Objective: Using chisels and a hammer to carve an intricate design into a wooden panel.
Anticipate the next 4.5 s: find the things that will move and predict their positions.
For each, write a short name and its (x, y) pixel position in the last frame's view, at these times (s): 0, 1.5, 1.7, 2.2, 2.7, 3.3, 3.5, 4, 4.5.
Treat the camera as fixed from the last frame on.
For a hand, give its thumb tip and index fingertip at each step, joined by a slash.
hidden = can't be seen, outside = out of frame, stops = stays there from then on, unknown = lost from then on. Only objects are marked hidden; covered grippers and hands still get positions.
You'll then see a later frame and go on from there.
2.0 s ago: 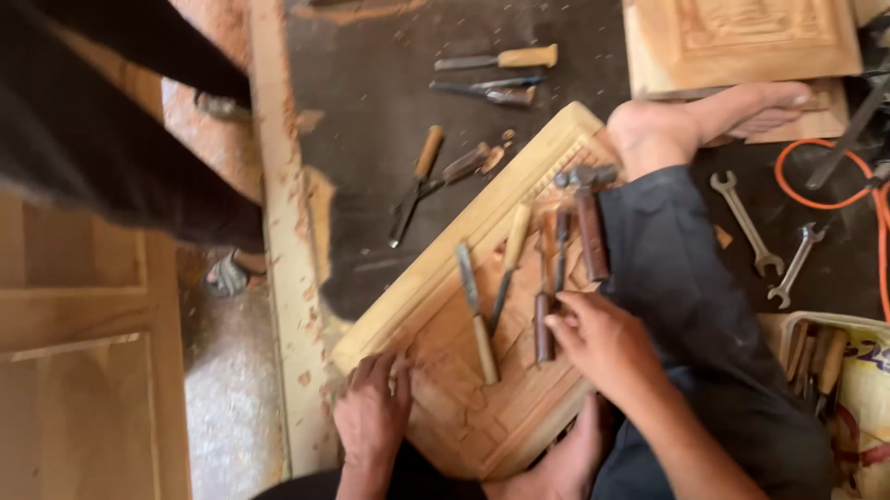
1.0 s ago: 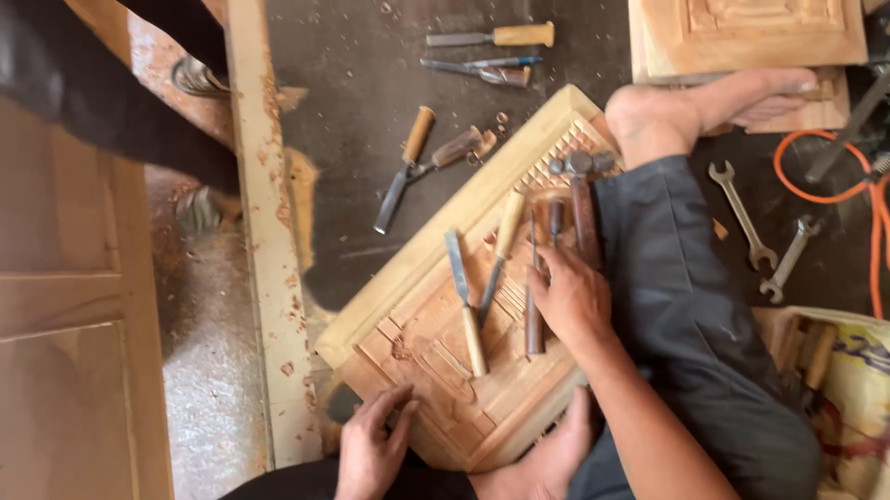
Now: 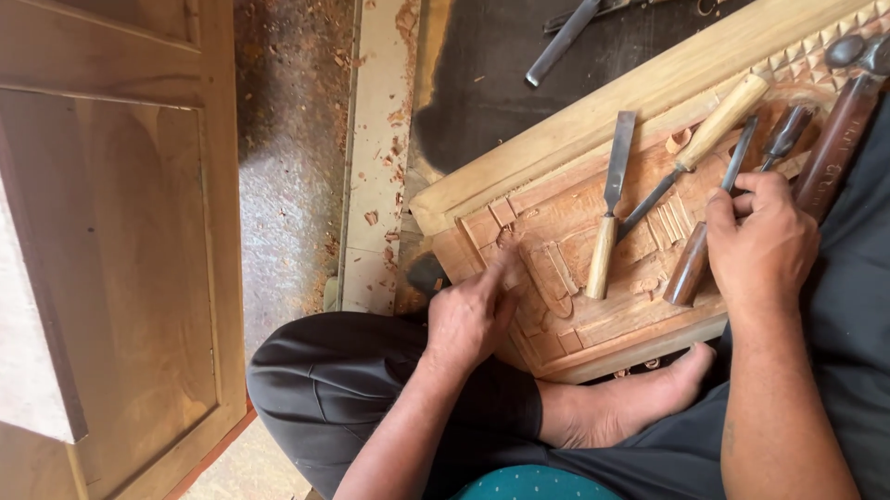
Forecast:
narrow gouge with brown handle: (709, 222) (709, 222) (709, 222) (709, 222) (688, 217) (662, 233) (610, 249) (737, 203) (755, 268)
flat chisel with pale handle: (609, 210) (609, 210) (609, 210) (609, 210) (609, 210) (609, 210) (607, 207) (734, 166) (745, 172)
left hand: (517, 293)/(508, 249) (525, 357)/(524, 342) (545, 380)/(537, 338) (594, 381)/(534, 311) (599, 383)/(549, 315) (516, 373)/(522, 341) (512, 342)/(507, 331) (541, 388)/(547, 357) (546, 384)/(566, 327)
right hand: (716, 197)/(734, 194) (692, 188)/(712, 179) (685, 193)/(708, 184) (687, 190)/(713, 180) (690, 193)/(714, 185) (635, 249)/(662, 238) (586, 265)/(627, 231) (698, 211)/(746, 191) (712, 269)/(714, 238)

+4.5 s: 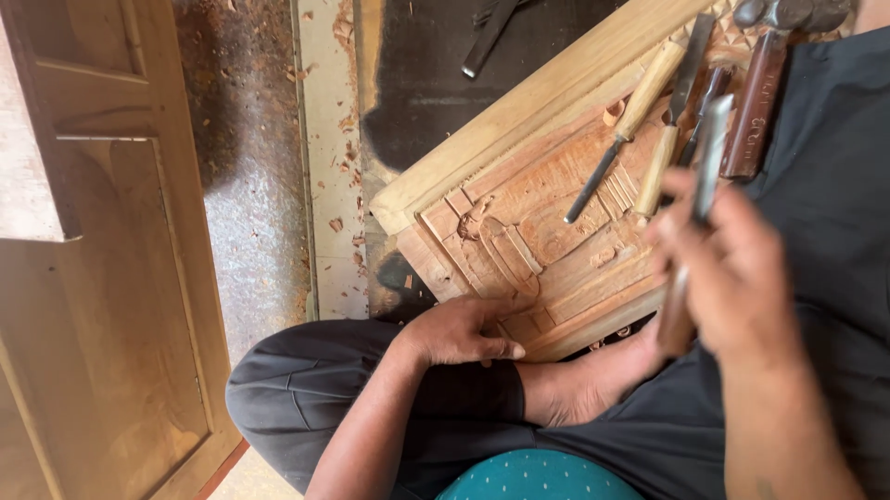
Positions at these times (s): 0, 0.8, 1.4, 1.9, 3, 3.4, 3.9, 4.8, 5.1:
narrow gouge with brown handle: (698, 215) (606, 206) (611, 186) (624, 198) (625, 191) stops
flat chisel with orange-brown handle: (491, 31) (491, 31) (491, 31) (491, 31) (491, 31) (491, 31) outside outside outside
left hand: (519, 357)/(536, 299) (523, 343)/(525, 260) (525, 352)/(533, 276) (518, 324)/(514, 252) (495, 275)/(496, 220) (491, 255)/(488, 222) outside outside unknown
right hand: (658, 222)/(659, 192) (591, 231)/(603, 194) (596, 224)/(609, 181) (615, 218)/(636, 195) (713, 142)/(722, 125) (705, 119)/(725, 96) (714, 116)/(760, 88) (714, 94)/(749, 86) outside

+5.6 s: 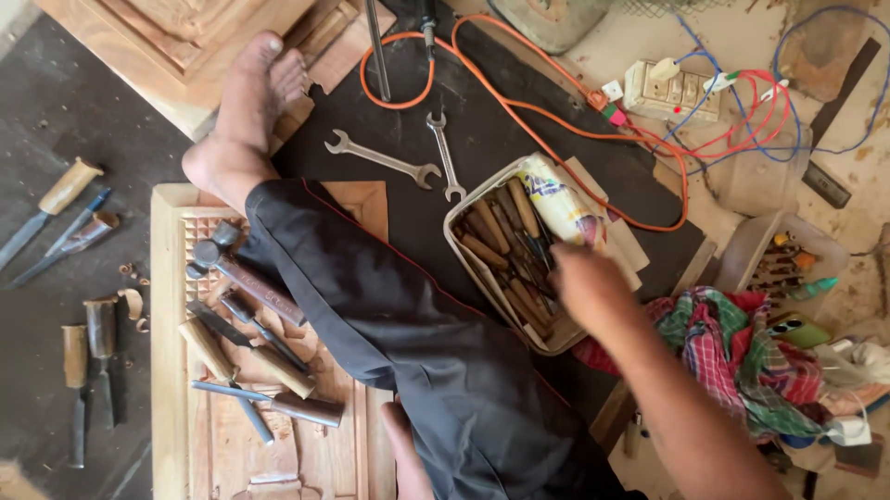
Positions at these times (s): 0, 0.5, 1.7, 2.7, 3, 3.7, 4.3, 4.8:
ball-peen hammer with dark red handle: (248, 275) (248, 275) (248, 275) (342, 217) (347, 222) (375, 204) (381, 205) (400, 187)
wide gouge with brown wooden handle: hidden hidden (433, 388) outside outside outside outside outside
left hand: (222, 55)/(288, 60) (266, 56)/(309, 63) outside outside outside outside outside outside
right hand: (561, 265)/(557, 250) (525, 304)/(534, 292) (472, 420)/(449, 374) (361, 215)/(352, 201) (361, 216)/(353, 201) (386, 198)/(396, 196) (385, 194)/(397, 193) (399, 179)/(408, 171)

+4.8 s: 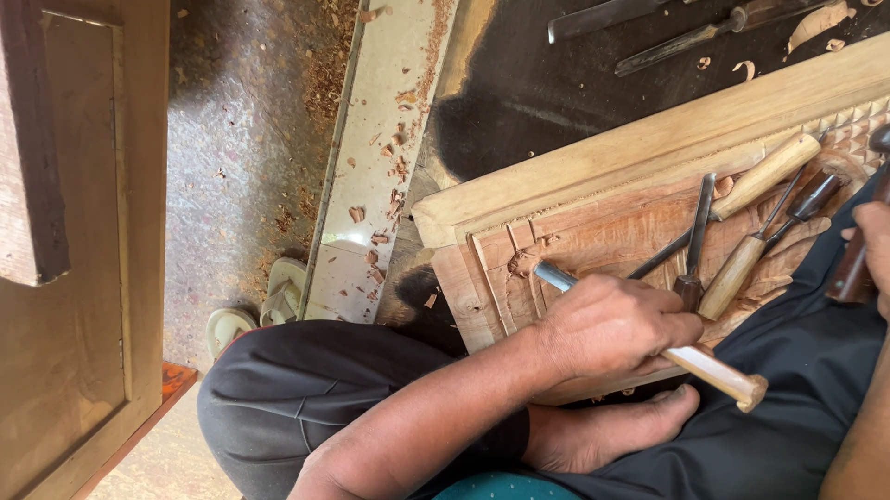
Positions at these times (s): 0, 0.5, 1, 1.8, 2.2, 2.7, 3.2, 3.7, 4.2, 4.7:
ball-peen hammer with dark red handle: (865, 229) (858, 426) (828, 409) (846, 435) (796, 412) outside (880, 450) (871, 445) (883, 453) outside
wide gouge with brown wooden handle: (651, 335) (652, 339) (665, 340) (670, 331) (678, 335) (673, 355) (678, 347) (681, 344) (682, 345) (671, 338)
left hand: (678, 362)/(684, 338) (683, 359)/(673, 343) (695, 360)/(682, 338) (713, 352)/(689, 331) (689, 303)/(638, 318) (722, 377)/(702, 348) (734, 372)/(702, 346) (729, 369)/(706, 345) (712, 362)/(699, 339) (720, 343)/(678, 336)
right hand: (857, 217)/(861, 220) (847, 364)/(872, 349) (757, 421)/(800, 404) (792, 435)/(847, 448) (738, 406)/(777, 402) (823, 424)/(833, 443) (817, 417)/(830, 432) (805, 410)/(813, 424) (799, 440)/(835, 453) (798, 448)/(882, 447)

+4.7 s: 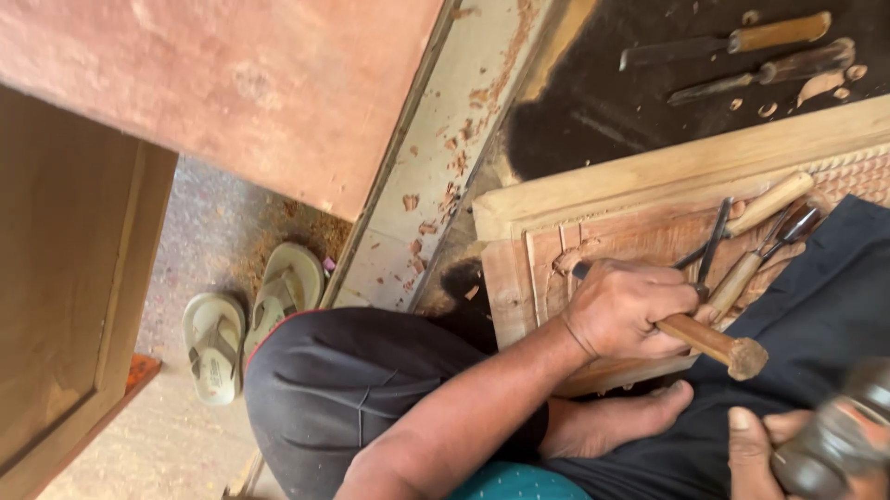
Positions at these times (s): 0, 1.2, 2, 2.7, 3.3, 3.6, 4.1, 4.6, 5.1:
ball-peen hammer with dark red handle: (837, 442) outside (782, 389) (814, 424) (835, 447) (734, 380) (698, 322) (548, 320) (564, 363)
wide gouge with brown wooden handle: (667, 321) (690, 344) (666, 327) (658, 342) (651, 328) (648, 331) (582, 274) (620, 480) (735, 321)
left hand: (710, 324)/(673, 319) (727, 352)/(705, 342) (710, 322)/(662, 326) (701, 344)/(667, 338) (701, 321)/(648, 326) (688, 320)/(638, 325) (617, 255)/(597, 264) (656, 483)/(697, 469) (537, 322)/(551, 261)
right hand: (747, 417)/(808, 414) (849, 443)/(874, 455) (714, 401)/(772, 370) (744, 408)/(748, 416) (750, 424)/(770, 431) (682, 395)/(717, 367) (679, 355)/(701, 349) (612, 398)/(585, 357) (738, 314)/(738, 277)

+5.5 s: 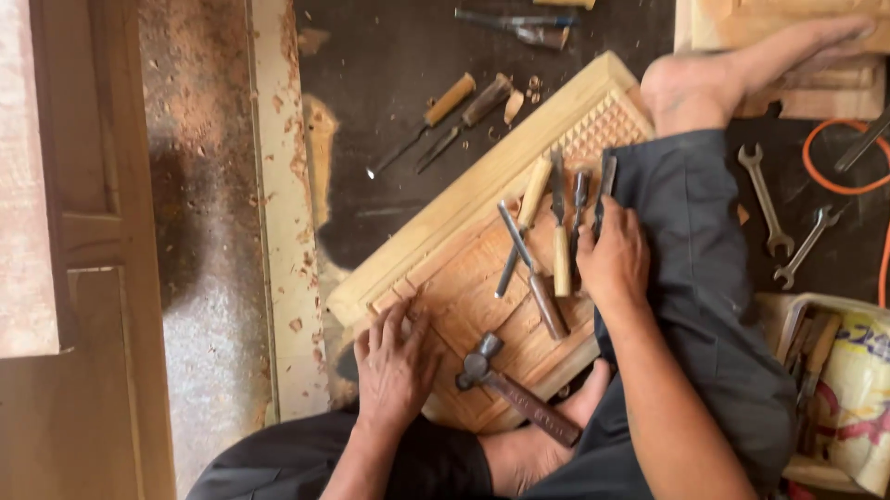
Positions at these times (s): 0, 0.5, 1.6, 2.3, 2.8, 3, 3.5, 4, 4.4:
ball-peen hammer with dark red handle: (515, 394) (515, 394) (515, 394) (504, 390) (497, 387) (498, 404) (548, 374) (498, 356) (443, 358)
narrow gouge with brown handle: (534, 272) (532, 252) (496, 294) stops
small chisel with dark glossy handle: (578, 203) (578, 203) (594, 199) (436, 364) (383, 316) (379, 317) (385, 322) (406, 339) hidden
left hand: (440, 350)/(423, 310) (437, 346)/(419, 301) (486, 249)/(486, 231) (466, 398)/(454, 359) (405, 311)/(408, 305) (404, 309)/(406, 300) (408, 315)/(409, 308) (410, 324)/(416, 308) (423, 332)/(416, 311)
right hand: (586, 228)/(608, 195) (533, 266)/(537, 251) (590, 223)/(598, 212) (460, 368)/(473, 369) (508, 421)/(522, 382) (513, 444)/(519, 407) (542, 417)/(546, 401) (510, 375)/(523, 356) (483, 342)/(486, 330)

